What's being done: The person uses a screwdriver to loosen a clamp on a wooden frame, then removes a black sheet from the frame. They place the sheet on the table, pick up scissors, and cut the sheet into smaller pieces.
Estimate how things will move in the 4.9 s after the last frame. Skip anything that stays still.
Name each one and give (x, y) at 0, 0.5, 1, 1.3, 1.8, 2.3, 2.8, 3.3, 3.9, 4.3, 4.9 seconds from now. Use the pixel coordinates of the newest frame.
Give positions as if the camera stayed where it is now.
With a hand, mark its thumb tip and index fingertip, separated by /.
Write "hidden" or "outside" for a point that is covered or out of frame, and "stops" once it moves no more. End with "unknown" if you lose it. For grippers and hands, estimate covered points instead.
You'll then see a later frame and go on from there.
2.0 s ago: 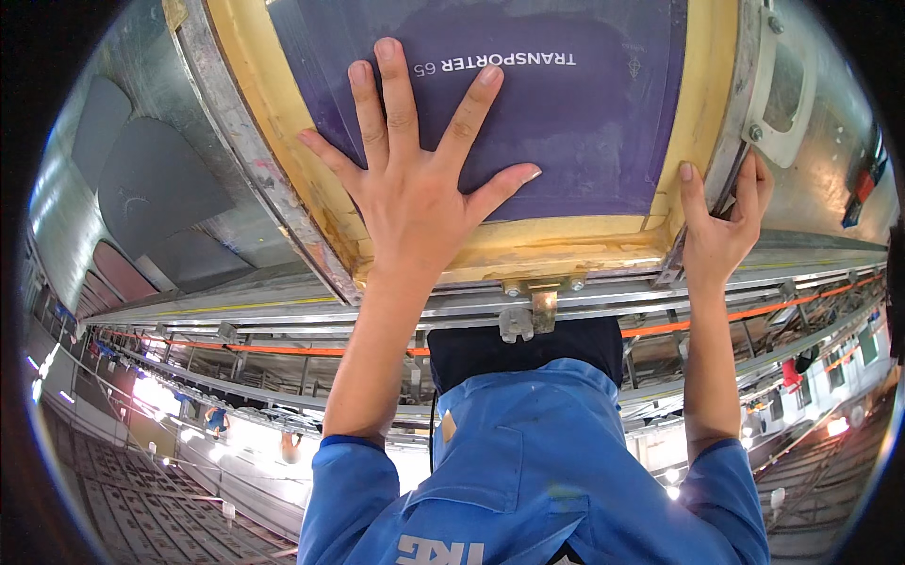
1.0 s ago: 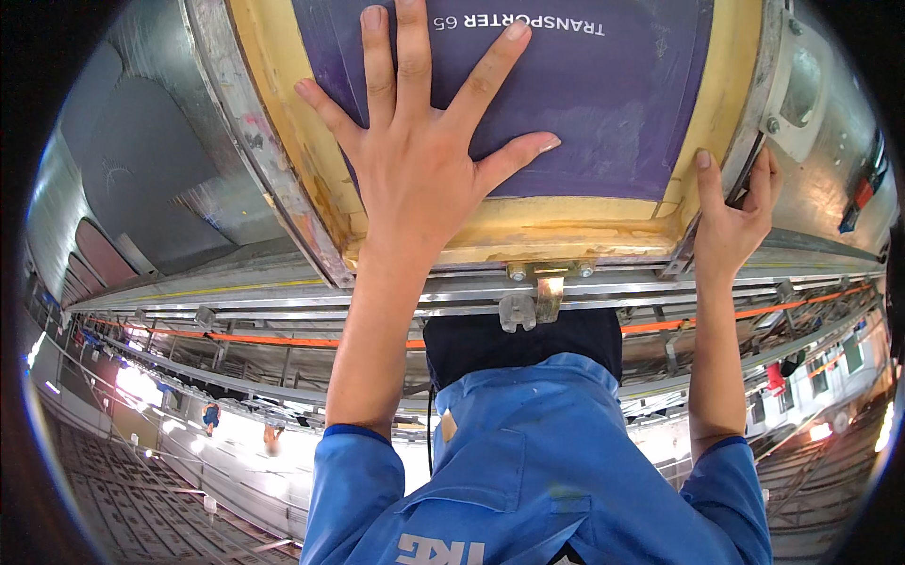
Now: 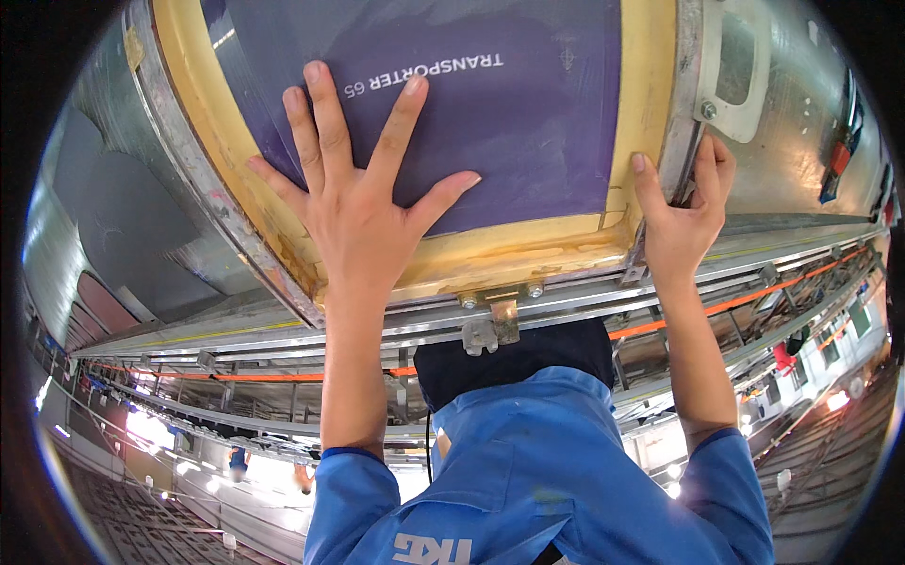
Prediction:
screen printing frame with purple mesh: (417, 35) (413, 28) (433, 36) (428, 40) (435, 27) (455, 25) (463, 20) (441, 36) outside outside (391, 30)
red-handled screwdriver: (841, 150) (841, 150) (841, 150) (841, 150) (841, 150) (841, 150) (841, 150) (841, 150) (841, 150) (847, 134) (742, 287)
left hand: (469, 179)/(422, 86) (538, 172)/(521, 82) (517, 180)/(489, 86) (478, 204)/(422, 107) (483, 206)/(428, 109) unknown
right hand: (636, 160)/(692, 124) (634, 162)/(692, 124) (641, 159)/(698, 123) (645, 159)/(701, 122) (648, 163)/(699, 127) (651, 160)/(698, 128) (655, 161)/(699, 130) (651, 160)/(695, 132) (671, 157)/(710, 119) (827, 125)/(851, 145) (736, 294)/(729, 265)

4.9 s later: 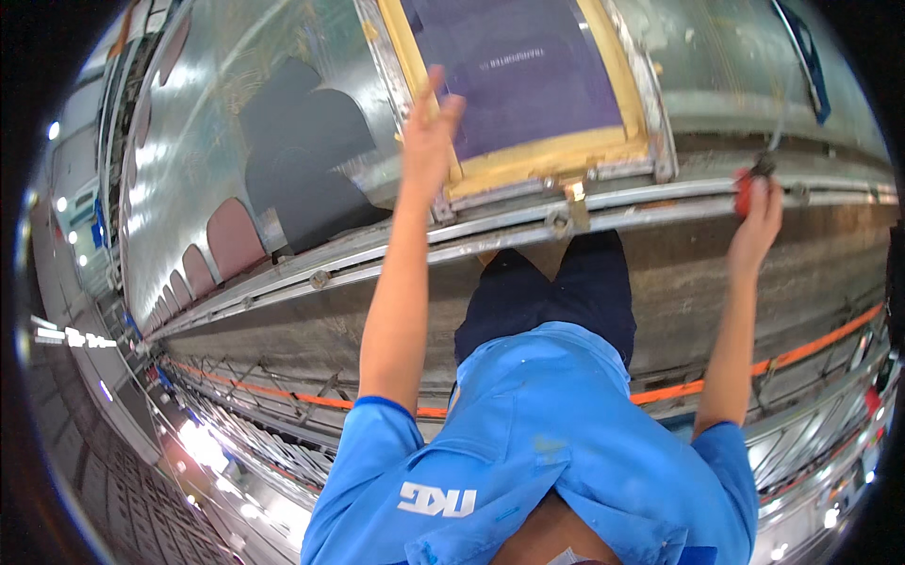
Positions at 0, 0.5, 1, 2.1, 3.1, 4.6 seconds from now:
screen printing frame with purple mesh: (502, 35) (510, 80) (449, 173) (445, 168) (443, 151) (504, 20)
red-handled screwdriver: (761, 169) (517, 318) (497, 309) (482, 304) (483, 307) (525, 219)
left hand: (459, 100)/(443, 75) (442, 180)/(431, 178) (436, 162)/(438, 157) (459, 167)/(463, 165) (454, 165)/(454, 149) (432, 168)/(448, 160)
right hand: (761, 180)/(751, 170) (510, 333)/(523, 312) (496, 325)/(508, 301) (496, 304)/(470, 286) (504, 306)/(477, 285) (513, 210)/(512, 195)

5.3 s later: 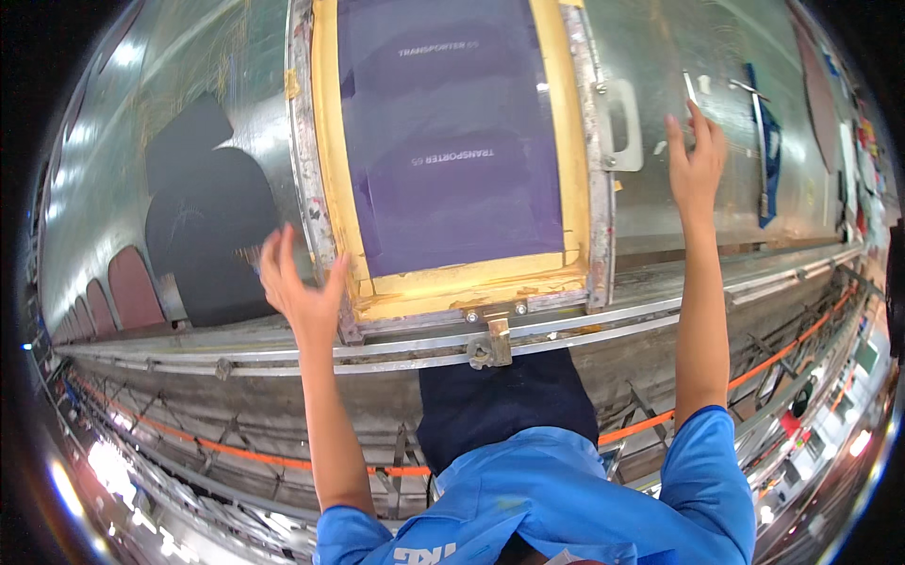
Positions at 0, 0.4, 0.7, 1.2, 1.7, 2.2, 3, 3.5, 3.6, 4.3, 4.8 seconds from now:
screen printing frame with purple mesh: (447, 106) (454, 99) (453, 106) (454, 117) (455, 120) (456, 128) (432, 111) (421, 125) (440, 114) (470, 86) (463, 86)
red-handled screwdriver: (694, 110) (705, 145) stops
metal T-handle socket wrench: (761, 138) (761, 138) (761, 138) (761, 138) (761, 138) (761, 138) (761, 138) (739, 114) (757, 134) (723, 420) (588, 468)
left hand: (339, 260)/(297, 230) (340, 215)/(306, 191) (342, 212)/(298, 180) (483, 190)/(419, 117) (477, 193)/(397, 121) unknown
right hand: (666, 118)/(683, 103) (630, 89)/(631, 74) (624, 92)/(626, 75) (627, 97)/(626, 87) (499, 177)/(532, 114) (486, 182)/(525, 118) (644, 144)/(635, 122) (740, 136)/(746, 139) (752, 141)/(761, 146) (827, 411)/(781, 452) (722, 446)/(666, 496)

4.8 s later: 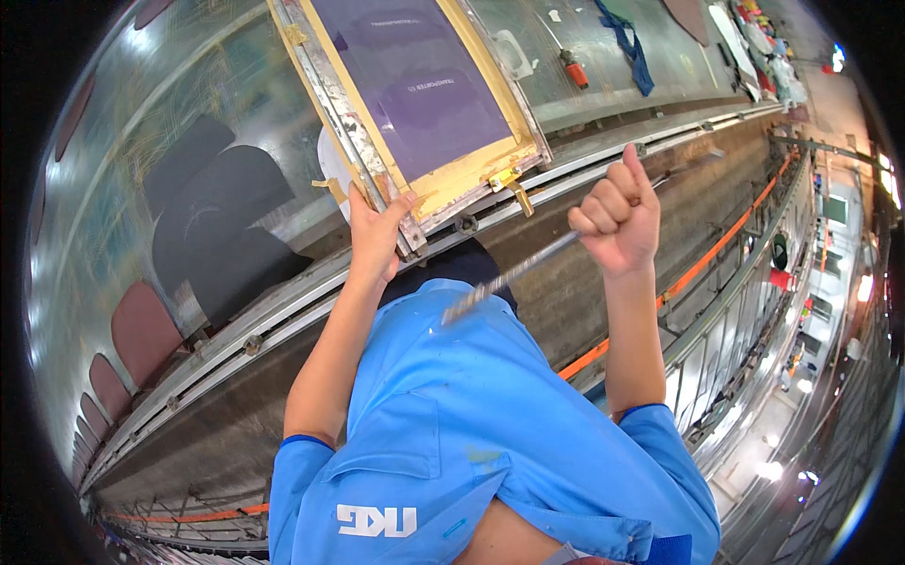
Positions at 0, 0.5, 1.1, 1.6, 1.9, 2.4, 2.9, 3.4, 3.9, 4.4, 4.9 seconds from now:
screen printing frame with purple mesh: (410, 56) (409, 61) (397, 67) (391, 76) (403, 88) (393, 96) (398, 89) (401, 97) stops
metal T-handle socket wrench: (580, 234) (608, 219) (605, 183) (513, 46) (529, 50) stops
left hand: (411, 193)/(380, 168) (413, 198)/(384, 173) (391, 199)/(351, 171) (357, 206)/(312, 189) (349, 212)/(316, 188) (439, 149)/(418, 112) (456, 144)/(424, 108) (447, 155)/(417, 120) unknown
right hand: (635, 146)/(634, 202) (659, 132)/(663, 182) (619, 99)/(622, 142) (493, 42)/(492, 24) (504, 32)/(502, 24) (513, 52)/(502, 33) (516, 54)/(501, 32) (522, 53)/(506, 31) stops

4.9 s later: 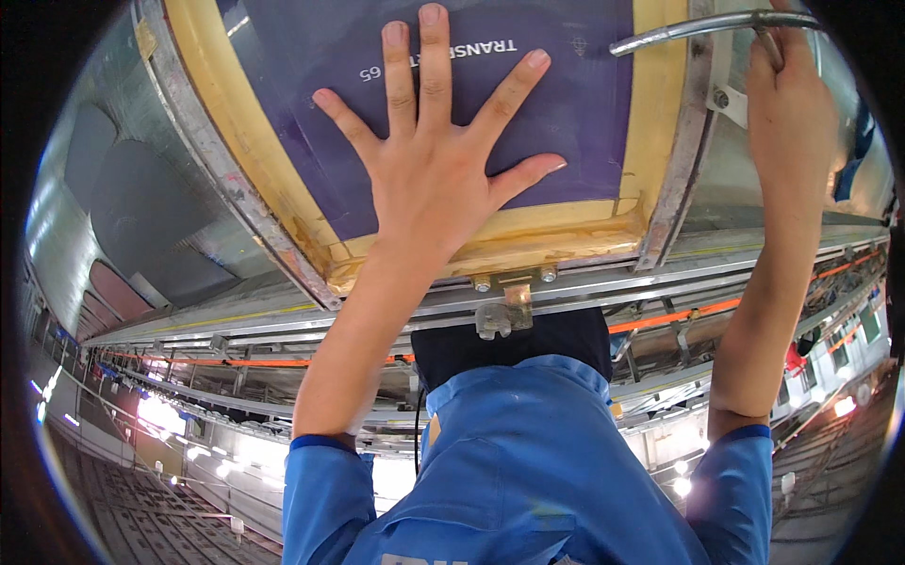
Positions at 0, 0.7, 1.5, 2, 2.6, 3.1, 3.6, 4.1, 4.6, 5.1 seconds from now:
screen printing frame with purple mesh: (431, 28) (443, 33) (437, 14) (436, 10) (447, 10) (435, 5) outside outside outside outside
metal T-handle socket wrench: (772, 54) (783, 63) (770, 68) (768, 65) (765, 64) (755, 58) (725, 11) outside outside (509, 530)
left hand: (549, 150)/(523, 62) (501, 154)/(464, 62) (504, 165)/(470, 68) (505, 162)/(482, 75) unknown
right hand: (770, 46)/outside (772, 47)/(762, 3) (772, 65)/outside (772, 67)/outside (770, 59)/outside (759, 59)/outside unknown

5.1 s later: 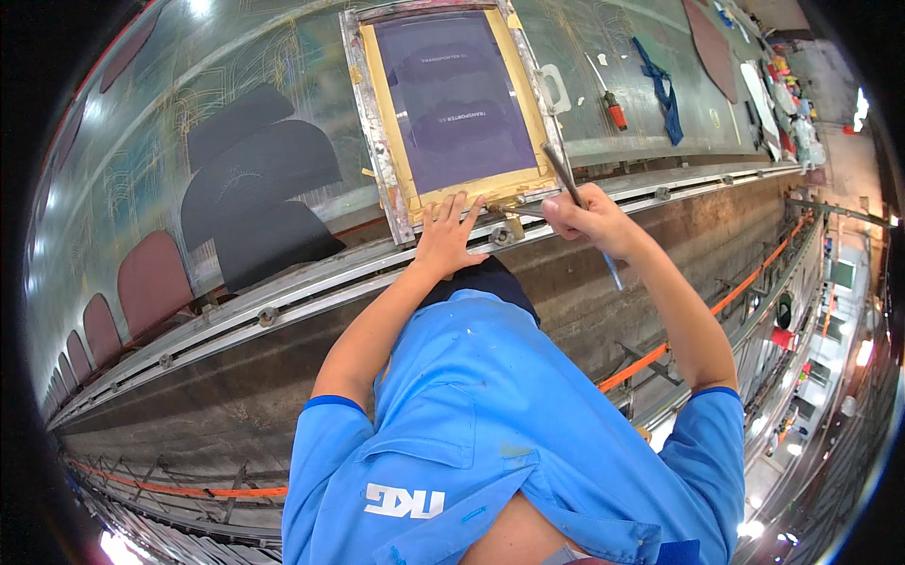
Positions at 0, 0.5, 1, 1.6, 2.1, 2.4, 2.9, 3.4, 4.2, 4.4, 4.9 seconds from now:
metal T-handle socket wrench: (559, 213) (549, 204) (551, 202) (548, 202) (544, 195) (584, 194) (569, 208) (570, 197) (573, 181) (580, 192) (566, 200)
left hand: (484, 255)/(480, 196) (492, 238)/(464, 189) (491, 255)/(478, 195) stops
right hand: (542, 210)/(571, 234) (543, 171)/(549, 207) (547, 157)/(555, 203) (553, 151)/(549, 188) (535, 158)/(543, 196) (597, 164)/(603, 203) (577, 202)/(596, 214) (591, 181)/(598, 184) (564, 191)/(580, 162) (582, 203)/(602, 193) (573, 207)/(605, 195)

